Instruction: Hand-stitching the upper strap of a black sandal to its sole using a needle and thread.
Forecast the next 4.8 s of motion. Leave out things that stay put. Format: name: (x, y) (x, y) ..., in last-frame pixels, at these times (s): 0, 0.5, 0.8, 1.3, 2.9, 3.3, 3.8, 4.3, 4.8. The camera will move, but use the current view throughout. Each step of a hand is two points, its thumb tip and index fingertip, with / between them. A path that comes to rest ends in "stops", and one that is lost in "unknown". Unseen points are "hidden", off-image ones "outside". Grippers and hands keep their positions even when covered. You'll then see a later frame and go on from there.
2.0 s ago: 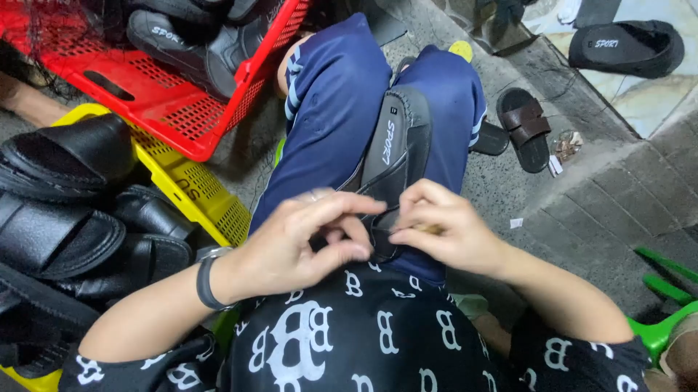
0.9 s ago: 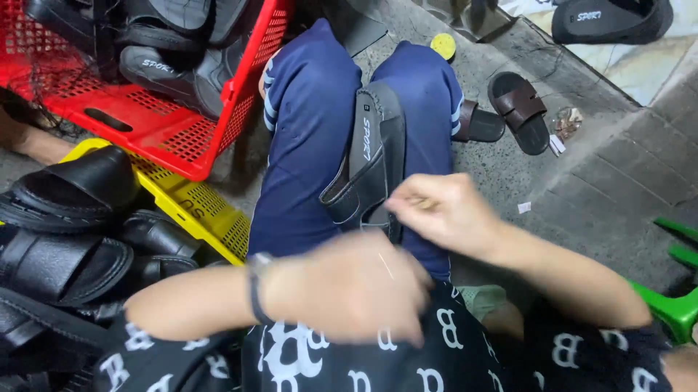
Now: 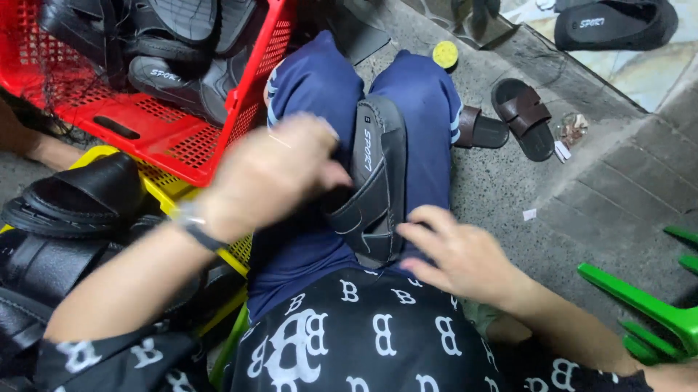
wooden-handled stitching needle (awl): (449, 225) (441, 207) (452, 204) (423, 206) (439, 235) hidden hidden hidden hidden
thin stitching thread: (381, 226) (395, 204) hidden hidden hidden hidden (312, 138) (299, 166) (403, 222)
left hand: (338, 167)/(319, 136) (354, 213)/(356, 164) (392, 218)/(391, 178) (353, 211)/(345, 208) (342, 263)/(350, 257) (339, 297)/(373, 298) (306, 184)/(328, 161) (187, 6)/outside (318, 136)/(328, 162)
right hand: (407, 260)/(400, 225) (431, 209)/(402, 197) (425, 212)/(402, 198) (415, 218)/(402, 200) (414, 233)/(413, 226) (402, 235)/(382, 233) (478, 163)/(476, 173) (657, 56)/(616, 74) (420, 198)/(384, 184)

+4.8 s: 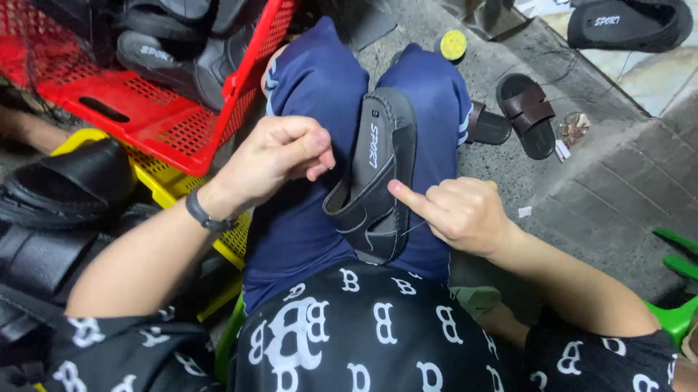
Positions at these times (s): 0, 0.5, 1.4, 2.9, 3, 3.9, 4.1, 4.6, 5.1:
black SPORT sandal with white-stitched strap: (380, 175) (388, 176) (383, 180) (384, 180) (384, 180) (392, 177) (392, 176) (399, 171) (427, 186)
wooden-handled stitching needle (awl): hidden (444, 210) (427, 216) hidden hidden (450, 206) (463, 206) hidden hidden
left hand: (328, 134)/(337, 162) (398, 232)/(381, 190) (380, 178)/(393, 169) (315, 173)/(325, 161) (334, 199)/(323, 204) (388, 220)/(394, 186) (401, 219)/(406, 190) (390, 263)/(396, 224) (404, 262)/(420, 234)
right hand: (429, 201)/(392, 185) (437, 214)/(409, 195) (419, 219)/(413, 204) (519, 180)/(547, 177) (425, 205)/(415, 182) (439, 210)/(409, 194) (435, 215)/(412, 197) (433, 217)/(432, 210) (449, 221)/(447, 215)

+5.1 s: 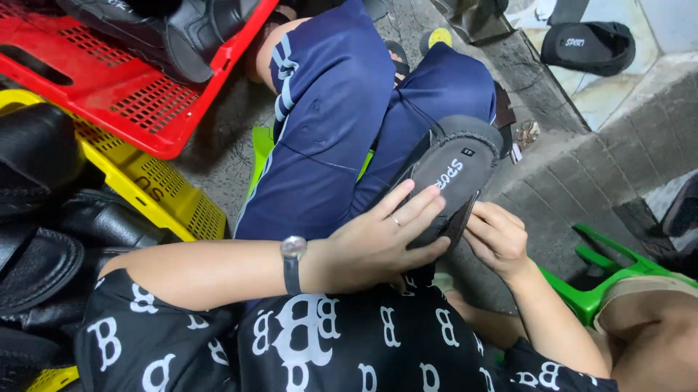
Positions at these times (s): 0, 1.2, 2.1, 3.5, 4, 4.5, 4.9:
black SPORT sandal with white-stitched strap: (447, 191) (408, 188) (407, 183) (421, 184) (416, 185) (416, 185) (413, 177)
thin stitching thread: hidden (424, 212) hidden (436, 207) (341, 169) (439, 225) hidden
left hand: (417, 264)/(444, 239) (388, 208)/(415, 183) (383, 205)/(413, 180) (369, 189)/(395, 177) (322, 103)/(293, 108) (363, 128)/(365, 165) (418, 224)/(434, 181)
right hand: (455, 223)/(454, 217) (464, 224)/(444, 203) (427, 213)/(414, 201) (438, 215)/(439, 204) (625, 166)/(639, 144) (447, 198)/(418, 183) (454, 216)/(429, 195)

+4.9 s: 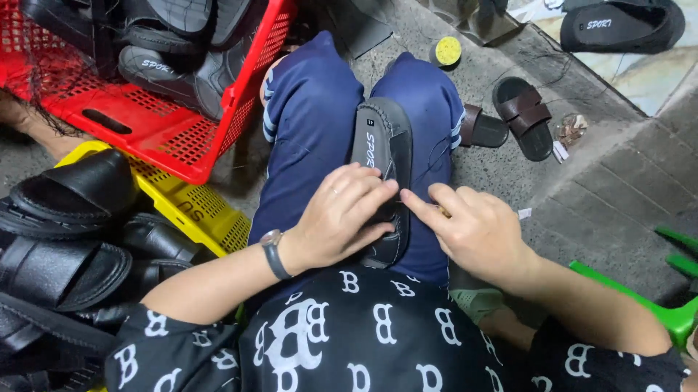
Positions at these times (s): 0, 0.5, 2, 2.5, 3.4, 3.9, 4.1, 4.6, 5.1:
black SPORT sandal with white-stitched strap: (382, 177) (377, 181) (382, 180) (382, 180) (385, 175) (380, 174) (404, 180) (377, 174) (378, 178)
wooden-handled stitching needle (awl): (442, 210) hidden hidden (448, 201) (459, 199) (418, 213) hidden hidden hidden
thin stitching thread: hidden hidden (422, 202) (405, 200) hidden hidden hidden hidden hidden
left hand: (394, 224)/(395, 179) (350, 218)/(348, 219) (347, 197)/(331, 204) (343, 178)/(329, 135) (396, 219)/(402, 191) (380, 242)/(380, 194) (385, 272)/(411, 228) (378, 230)/(363, 205) (373, 202)/(382, 179)
right hand: (433, 214)/(405, 195) (410, 215)/(406, 201) (422, 211)/(418, 172) (436, 207)/(409, 190) (432, 205)/(407, 189) (416, 208)/(410, 197) (435, 211)/(432, 203) (419, 209)/(414, 195) (411, 207)/(403, 188)

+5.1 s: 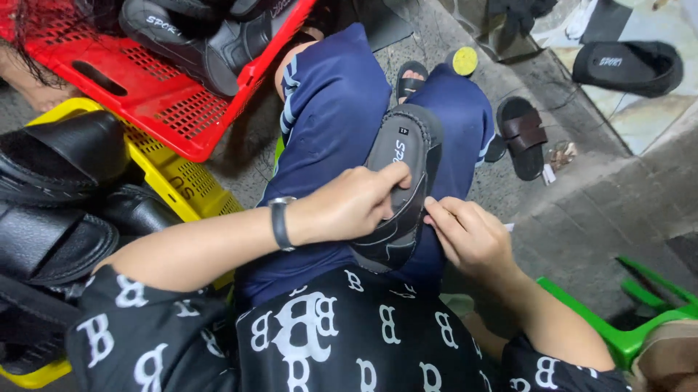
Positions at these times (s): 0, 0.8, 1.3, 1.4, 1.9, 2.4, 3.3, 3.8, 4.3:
black SPORT sandal with white-stitched strap: (399, 187) (404, 188) (407, 195) (407, 195) (407, 195) (417, 196) (417, 193) (420, 197) (424, 195)
thin stitching thread: hidden hidden (463, 207) (460, 212) (444, 238) (443, 231) (443, 220) stops
left hand: (391, 210)/(404, 189) (374, 197)/(411, 187) (254, 88)/(266, 71) (343, 139)/(346, 142) (369, 121)/(372, 150) (422, 245)/(415, 212) (397, 209)/(419, 190) (364, 191)/(399, 181) (394, 204)/(381, 200)
right hand: (431, 221)/(426, 201) (445, 229)/(438, 224) unknown

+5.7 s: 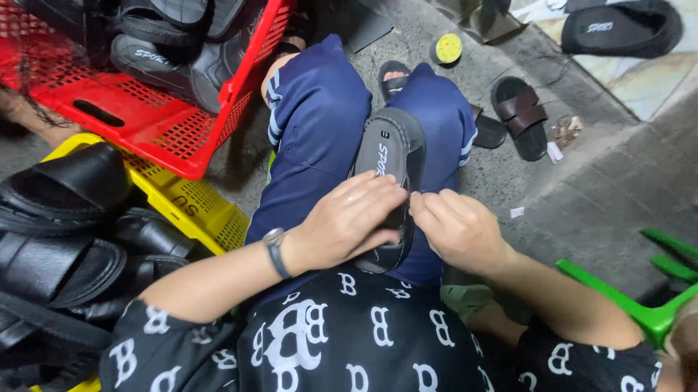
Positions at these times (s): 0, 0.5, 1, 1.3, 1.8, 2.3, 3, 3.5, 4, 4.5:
black SPORT sandal with white-stitched strap: (389, 185) (424, 189) (423, 189) (420, 186) (405, 179) (406, 179) (383, 177) (389, 187) (329, 209) (379, 207)
left hand: (404, 237)/(408, 195) (395, 283)/(437, 231) (392, 288)/(433, 231) (390, 288)/(434, 227) (377, 287)/(419, 227) (379, 292)/(421, 227) (378, 260)/(387, 212) (386, 202)/(388, 186) (340, 204)/(371, 189) (348, 195)/(374, 187)
right hand: (423, 218)/(412, 199) (449, 221)/(445, 214) (469, 225)/(454, 213) (468, 225)/(453, 216) (435, 219)/(425, 210) (451, 222)/(433, 205) (422, 213)/(419, 202) (418, 215)/(416, 197) (426, 248)/(381, 229) (432, 232)/(429, 233)

